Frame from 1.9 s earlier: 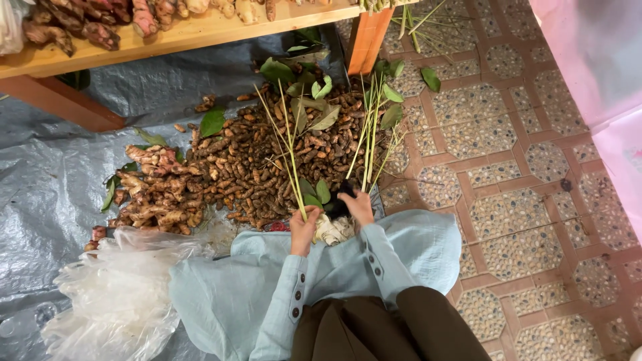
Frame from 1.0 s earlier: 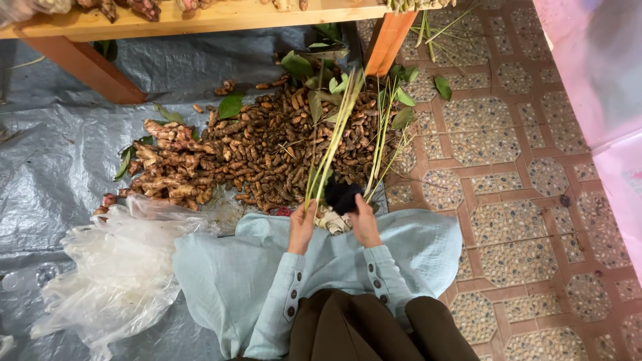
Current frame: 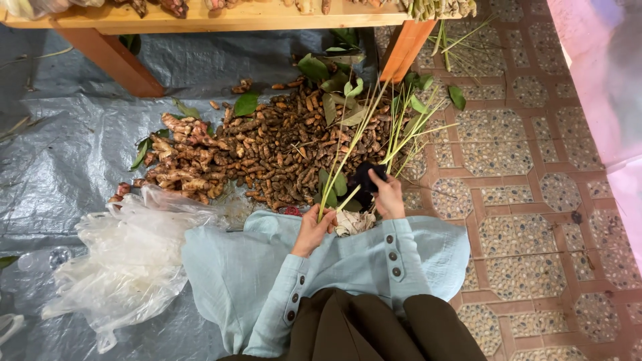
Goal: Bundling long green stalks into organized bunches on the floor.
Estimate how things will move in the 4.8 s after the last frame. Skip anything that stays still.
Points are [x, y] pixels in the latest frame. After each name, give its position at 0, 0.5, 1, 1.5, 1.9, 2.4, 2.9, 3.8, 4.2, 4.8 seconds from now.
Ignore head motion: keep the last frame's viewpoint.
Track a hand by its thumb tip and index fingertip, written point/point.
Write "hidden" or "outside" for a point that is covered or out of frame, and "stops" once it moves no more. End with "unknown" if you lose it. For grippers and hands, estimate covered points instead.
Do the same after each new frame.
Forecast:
bunch of lemongrass stalks: [339, 160] [329, 155] [365, 158] [346, 163] [327, 156] [321, 157] [333, 162] [328, 155] [331, 159] [334, 157]
single lemongrass stalk: [393, 153] [393, 153] [393, 153] [393, 153] [393, 153] [390, 144] [356, 148] [373, 147] [366, 150] [379, 151]
black cloth: [368, 178] [346, 197] [361, 182] [348, 197] [396, 182] [377, 193] [349, 211] [353, 199] [340, 203] [369, 162]
left hand: [335, 211]/[334, 213] [335, 210]/[332, 203] [331, 217]/[335, 212] [328, 207]/[335, 208] [327, 204]/[331, 201] [330, 204]/[329, 201] [338, 206]/[336, 200] [335, 205]/[331, 199] [335, 208]/[330, 205] [337, 208]/[335, 205]
right hand: [363, 165]/[366, 170] [333, 193]/[349, 189] [352, 170]/[355, 170] [340, 186]/[343, 189] [391, 175]/[396, 177] [370, 190]/[383, 193] [336, 201]/[340, 198] [347, 186]/[336, 196] [335, 195]/[340, 195] [373, 149]/[378, 151]

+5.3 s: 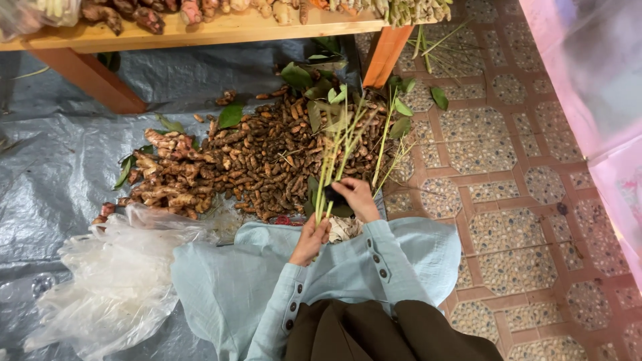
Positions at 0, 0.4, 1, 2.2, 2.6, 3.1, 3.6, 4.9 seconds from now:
bunch of lemongrass stalks: [326, 170] [310, 168] [303, 170] [297, 172] [309, 181] [298, 173] [299, 175] [302, 180]
single lemongrass stalk: [383, 145] [386, 140] [380, 140] [326, 156] [348, 165] [346, 159] [335, 156] hidden
black cloth: [338, 195] [371, 195] [366, 200] [315, 214] [335, 189] [322, 199] [318, 230] [367, 213]
left hand: [327, 219]/[331, 214] [321, 219]/[321, 217] [325, 214]/[319, 214] [319, 215]/[315, 204] [324, 222]/[323, 214] [309, 208]/[314, 212] [313, 209]/[319, 210] [325, 218]/[320, 218]
right hand: [330, 182]/[334, 183] [374, 178]/[375, 179] [362, 179]/[363, 183] [312, 211]/[321, 203] [339, 173]/[351, 169] [325, 193]/[329, 188] [315, 222]/[318, 225] [363, 194]/[364, 196]

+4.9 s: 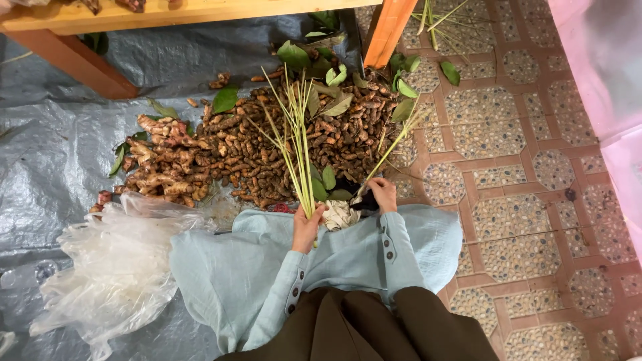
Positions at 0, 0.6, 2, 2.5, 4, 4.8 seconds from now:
bunch of lemongrass stalks: [301, 165] [312, 158] [328, 171] [311, 155] [410, 138] [288, 143]
single lemongrass stalk: [385, 155] [348, 149] [368, 152] [331, 155] hidden hidden
black cloth: [369, 199] [347, 212] [353, 174] [336, 187] hidden hidden
left hand: [325, 205]/[320, 205] [336, 204]/[330, 199] [328, 221]/[328, 225] [319, 202]/[319, 206] [297, 198]/[326, 191] [321, 186]/[325, 182]
right hand: [365, 179]/[367, 181] [329, 197]/[330, 194] [350, 158]/[351, 154] [332, 171]/[328, 171] [333, 181]/[332, 195] [309, 213]/[312, 210]

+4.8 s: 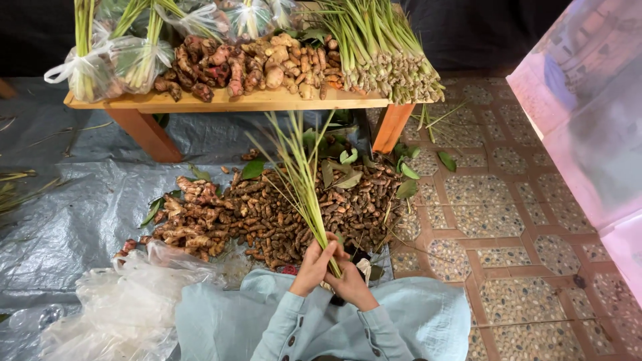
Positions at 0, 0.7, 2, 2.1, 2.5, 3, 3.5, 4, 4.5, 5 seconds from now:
bunch of lemongrass stalks: [309, 206] [305, 171] [394, 1] [391, 15] [398, 28] hidden hidden hidden hidden hidden
handful of green leaves: [327, 249] [327, 249] [327, 249] [327, 249] [327, 249] [327, 249] [327, 249] [323, 254] [330, 254] [385, 246]
left hand: [335, 243]/[338, 241] [328, 186]/[336, 197] [379, 74]/[374, 52] [375, 80]/[372, 57] [376, 100]/[373, 75] [333, 195]/[330, 181] [301, 281]/[300, 271] [314, 280]/[311, 272] [327, 270]/[321, 260] [346, 277]/[333, 261]
right hand: [321, 272]/[323, 269] [362, 232]/[358, 234] [407, 27]/[412, 15] [392, 37]/[398, 28] [403, 44]/[405, 35] [376, 146]/[373, 141] [319, 288]/[324, 273] [307, 267]/[330, 246] [330, 262]/[336, 259] [383, 258]/[391, 251]

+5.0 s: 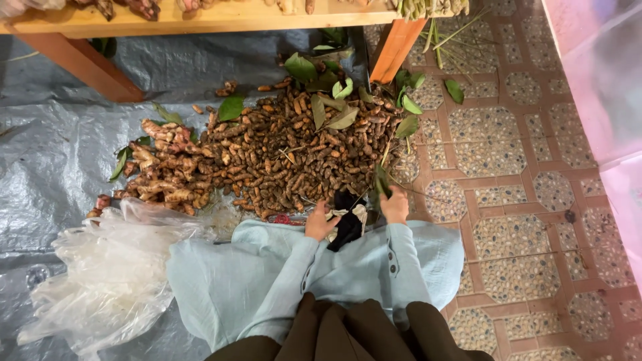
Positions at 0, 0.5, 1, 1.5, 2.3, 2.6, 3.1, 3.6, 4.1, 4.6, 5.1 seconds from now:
cream and black cloth: [353, 211] [353, 211] [353, 211] [353, 211] [353, 211] [353, 211] [353, 211] [353, 211] [353, 211] [353, 211] [338, 208]
handful of dull olive leaves: [335, 113] [334, 108] [329, 99] [329, 84] [382, 126] [384, 169] [371, 163] [368, 160] [370, 160] [376, 173] [387, 168]
left hand: [342, 217]/[327, 201] [331, 198]/[326, 189] [321, 131]/[317, 124] [322, 125]/[317, 120] [317, 126]/[317, 115] [326, 137]/[324, 136] [327, 127]/[327, 129] [333, 169]/[332, 167] [325, 173]/[325, 172] [314, 188]/[315, 188] [309, 190]/[310, 190]
right hand: [380, 195]/[388, 186] [320, 136]/[321, 108] [325, 110]/[331, 108] [319, 93]/[328, 81] [394, 133]/[392, 117] [375, 184]/[385, 165] [359, 184]/[374, 183] [347, 184]/[359, 161] [347, 186]/[352, 179] [381, 185]/[382, 180] [331, 220]/[327, 210]

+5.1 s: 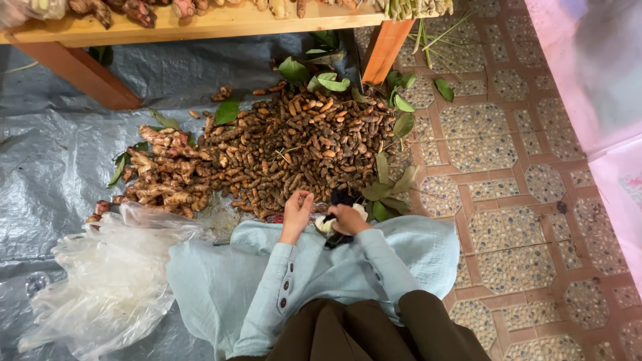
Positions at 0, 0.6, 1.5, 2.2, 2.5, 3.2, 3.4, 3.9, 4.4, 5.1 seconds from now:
black cloth: [338, 231] [385, 213] [370, 201] [367, 214] [348, 198] [337, 209] [333, 207] [326, 210] [307, 210] [314, 212]
cream and black cloth: [341, 212] [376, 203] [386, 208] stops
small turmeric root: hidden hidden hidden hidden hidden hidden hidden [246, 200] [284, 203] [296, 205]
left hand: [311, 195]/[313, 195] [313, 193]/[315, 193] [311, 190]/[313, 187] [300, 223]/[291, 213] [306, 199]/[303, 191] [295, 203]/[290, 195] [292, 204]/[293, 195] [262, 205]/[253, 196] [295, 201]/[285, 194] [305, 208]/[297, 199]
right hand: [334, 224]/[329, 214] [389, 207]/[381, 200] [371, 183]/[370, 171] [354, 210]/[357, 206] [356, 200]/[352, 178] [339, 199]/[344, 189] [336, 201]/[340, 192] [327, 201]/[334, 192] [303, 204]/[307, 198] [309, 195]/[309, 194]

